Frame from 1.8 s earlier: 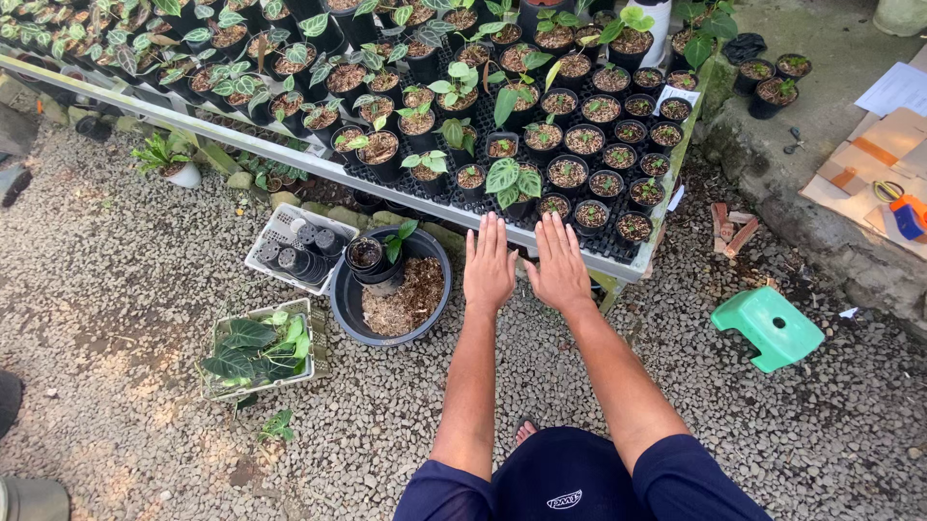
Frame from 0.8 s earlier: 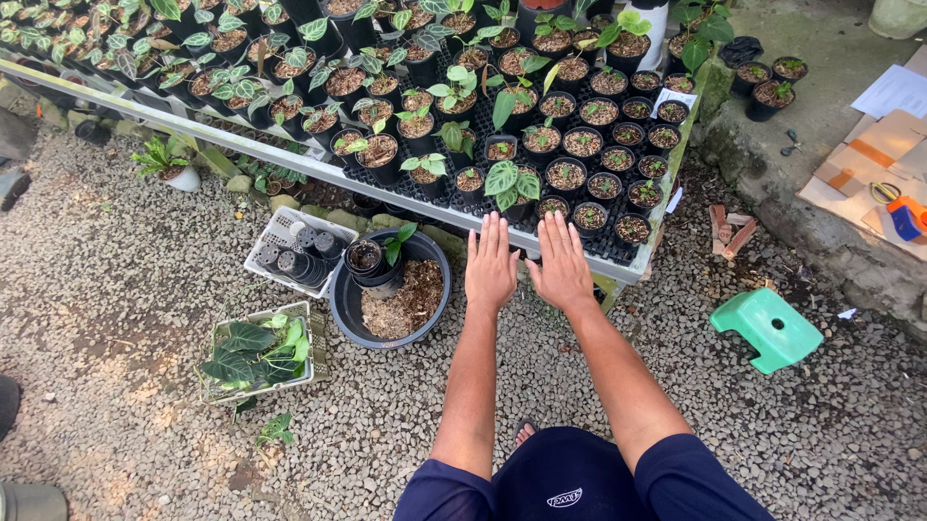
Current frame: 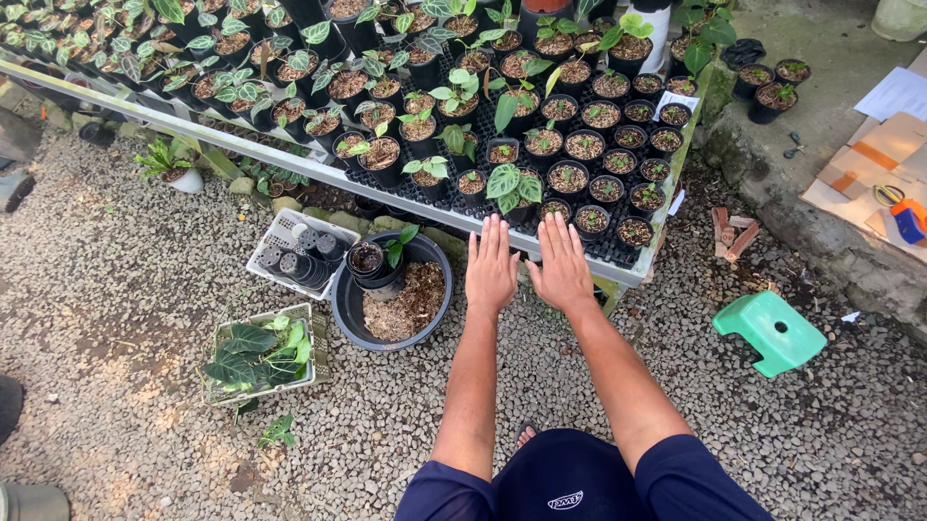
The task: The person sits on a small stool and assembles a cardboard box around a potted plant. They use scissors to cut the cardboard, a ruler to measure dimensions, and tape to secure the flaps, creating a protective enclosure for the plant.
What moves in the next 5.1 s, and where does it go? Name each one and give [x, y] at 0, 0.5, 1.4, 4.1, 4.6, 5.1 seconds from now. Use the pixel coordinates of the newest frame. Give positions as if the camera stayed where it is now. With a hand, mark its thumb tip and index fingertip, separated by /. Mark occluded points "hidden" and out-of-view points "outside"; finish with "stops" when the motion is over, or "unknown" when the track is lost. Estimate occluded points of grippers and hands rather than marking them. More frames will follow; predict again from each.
right hand: [527, 262]/[543, 218] [526, 263]/[542, 220] [532, 264]/[550, 222] outside/[924, 246] [849, 117]/[816, 126] [918, 23]/[878, 39]

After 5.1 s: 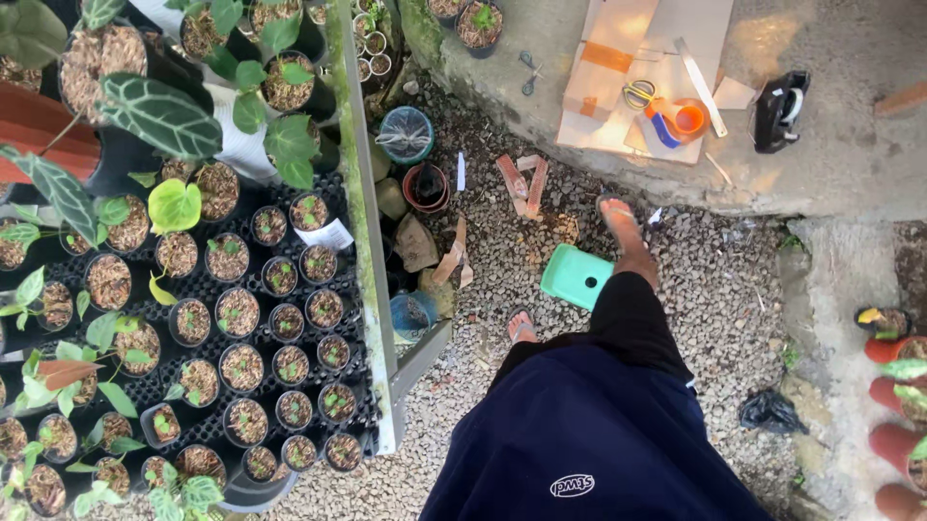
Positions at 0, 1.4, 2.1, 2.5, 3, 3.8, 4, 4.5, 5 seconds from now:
taped cardboard box with plant inside: [608, 51] [597, 49] [586, 35] [574, 30] [538, 66] [544, 175] [546, 172] [567, 160] [569, 156]
left hand: outside/[10, 194] [543, 113]/[542, 103] [574, 188]/[589, 178] [599, 178]/[610, 168] [528, 119]/[495, 98] [513, 161]/[508, 146] [516, 165]/[510, 150] [529, 191]/[515, 164] [543, 191]/[529, 161]
right hand: [664, 206]/[621, 210] [593, 95]/[600, 100] [585, 68]/[585, 72] [582, 69]/[581, 68] [568, 165]/[575, 137] [557, 168]/[547, 142] [554, 158]/[544, 138] [559, 156]/[545, 141] [560, 152]/[548, 145]

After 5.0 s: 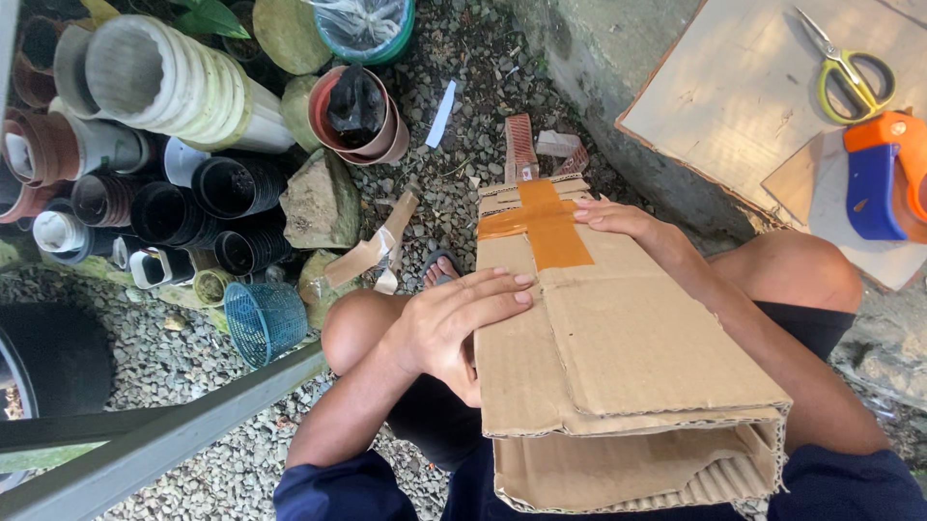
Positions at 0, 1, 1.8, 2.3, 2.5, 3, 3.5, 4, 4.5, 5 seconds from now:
taped cardboard box with plant inside: [611, 347] [602, 347] [596, 348] [554, 339] [560, 344] [595, 341] [596, 298] [606, 307] [645, 373] [604, 387]
left hand: [513, 366]/[517, 292] [501, 346]/[511, 296] [472, 329]/[478, 266] [469, 324]/[467, 273] [476, 331]/[467, 273] [513, 347]/[478, 285] [550, 334]/[520, 325] [593, 370]/[540, 368] outside/[531, 418] [589, 509]/[529, 350]
right hand: [610, 250]/[594, 224] [610, 257]/[590, 232] [610, 269]/[597, 232] [603, 276]/[613, 235] [607, 269]/[612, 234] [599, 253]/[576, 219] [609, 310]/[607, 272] [569, 353]/[590, 300] [607, 390]/[635, 291] [578, 402]/[641, 297]

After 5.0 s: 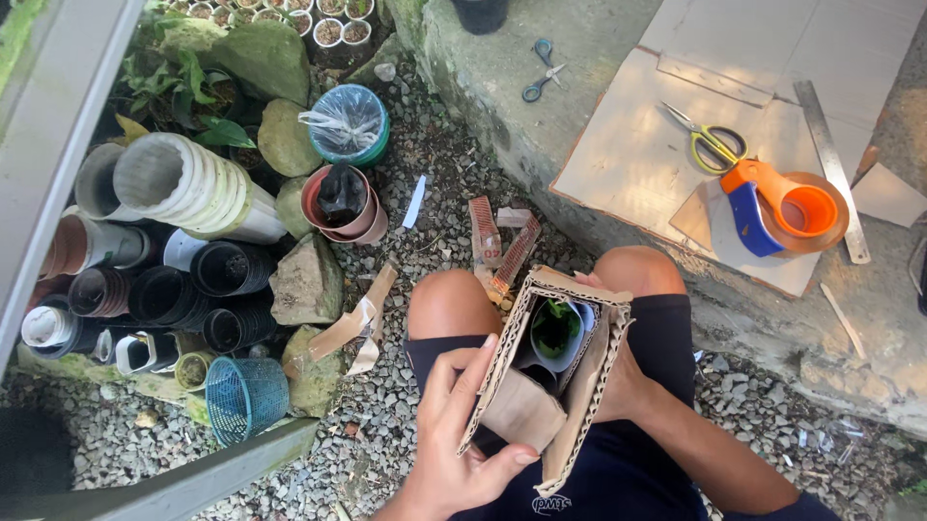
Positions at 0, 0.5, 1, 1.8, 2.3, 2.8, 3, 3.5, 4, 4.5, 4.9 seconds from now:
taped cardboard box with plant inside: [550, 369] [550, 349] [526, 296] [486, 242] [513, 263] [570, 302] [566, 309] [551, 316] [538, 331] stops
yellow-handled scissors: [702, 136] [702, 136] [702, 136] [731, 128] [805, 110] [694, 257] [671, 258] [649, 275] [682, 332] [679, 339] [677, 346]
left hand: [540, 455]/[481, 336] [496, 365]/[510, 293] [472, 287]/[494, 244] [443, 244]/[468, 210] [476, 258]/[497, 217] [534, 290]/[562, 250] [541, 298]/[567, 258] [564, 308]/[580, 277] [581, 324]/[578, 320] [579, 326]/[576, 323] [581, 331]/[576, 327]
right hand: [542, 404]/[573, 297] [526, 380]/[582, 283] [709, 223]/[719, 213] [752, 142]/[761, 137] [804, 143]/[794, 116] [749, 326]/[754, 230] [738, 320]/[755, 243] [725, 303]/[774, 310] [726, 374]/[796, 353] [723, 381]/[803, 374] [734, 387]/[793, 395]

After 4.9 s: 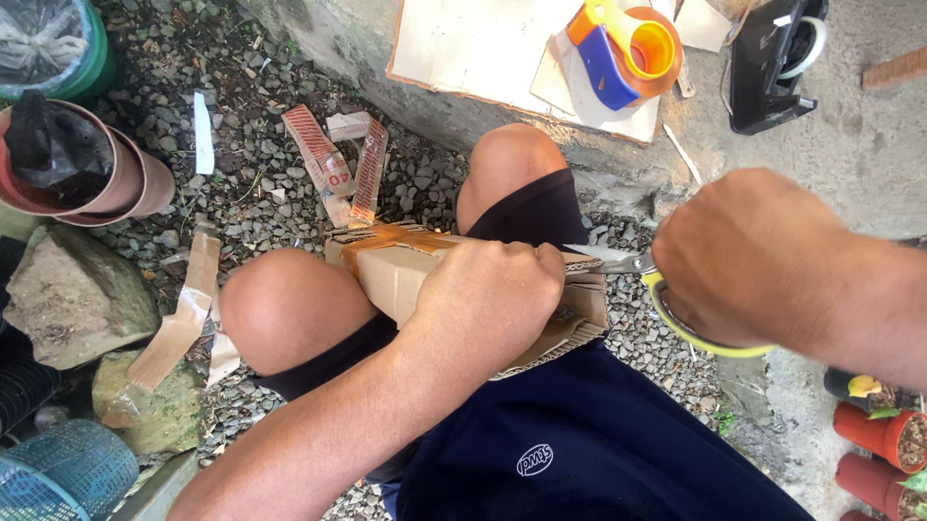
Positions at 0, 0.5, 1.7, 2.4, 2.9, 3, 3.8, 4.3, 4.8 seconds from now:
taped cardboard box with plant inside: [478, 297] [477, 301] [455, 299] [448, 301] [447, 299] [447, 300] [456, 300] [454, 301] [467, 310]
yellow-handled scissors: [647, 266] [639, 272] [607, 287] [596, 288] [595, 290] [599, 287] [606, 294] [607, 277] [598, 285]
left hand: [530, 282]/[524, 280] [538, 290]/[528, 282] [538, 292]/[530, 293] [539, 294]/[531, 294] [542, 297]/[532, 295] [545, 296]/[536, 295] [551, 296]/[542, 296] [537, 288]/[528, 288] [512, 301]/[510, 290]
right hand: [689, 285]/[745, 275] [710, 282]/[755, 287] [666, 281]/[694, 285] [655, 278]/[681, 284] [657, 280]/[685, 286] [662, 280]/[682, 280] [659, 282]/[686, 290] [666, 273]/[696, 267] [655, 273]/[680, 272]

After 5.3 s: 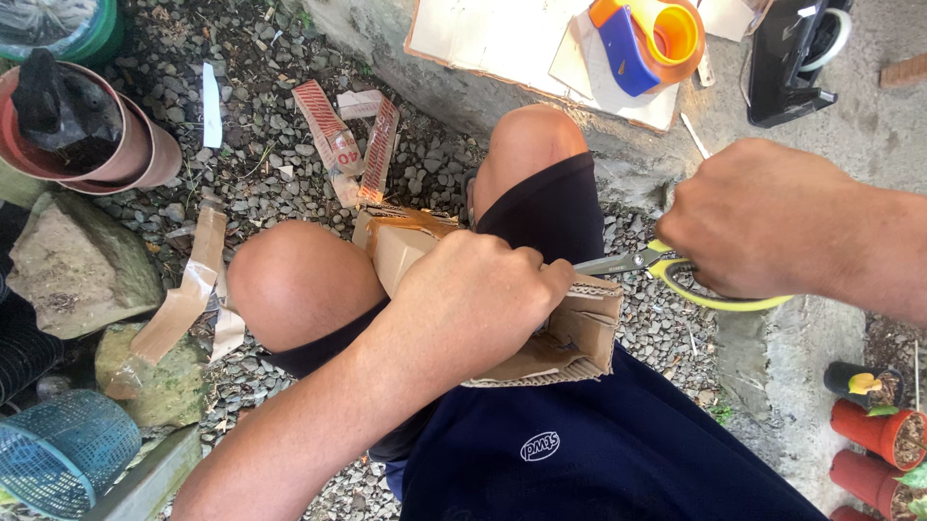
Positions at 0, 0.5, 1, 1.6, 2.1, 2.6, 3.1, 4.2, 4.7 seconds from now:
taped cardboard box with plant inside: [495, 301] [488, 310] [478, 306] [458, 295] [445, 311] stops
yellow-handled scissors: [650, 259] [652, 241] [651, 175] [583, 240] [648, 272] [686, 373] [661, 372] [646, 361] [655, 351]
left hand: [536, 296]/[533, 289] [469, 332]/[502, 273] [448, 337]/[455, 261] [489, 381]/[483, 339] [559, 411]/[562, 346] [566, 421]/[570, 357] [580, 420]/[578, 351] stops
right hand: [707, 254]/[724, 242] [713, 293]/[743, 221] [643, 247]/[640, 224] [570, 306]/[574, 272] [640, 354]/[637, 301] [703, 443]/[743, 402] [656, 433]/[722, 403] [638, 410]/[712, 410] [646, 410]/[708, 389]

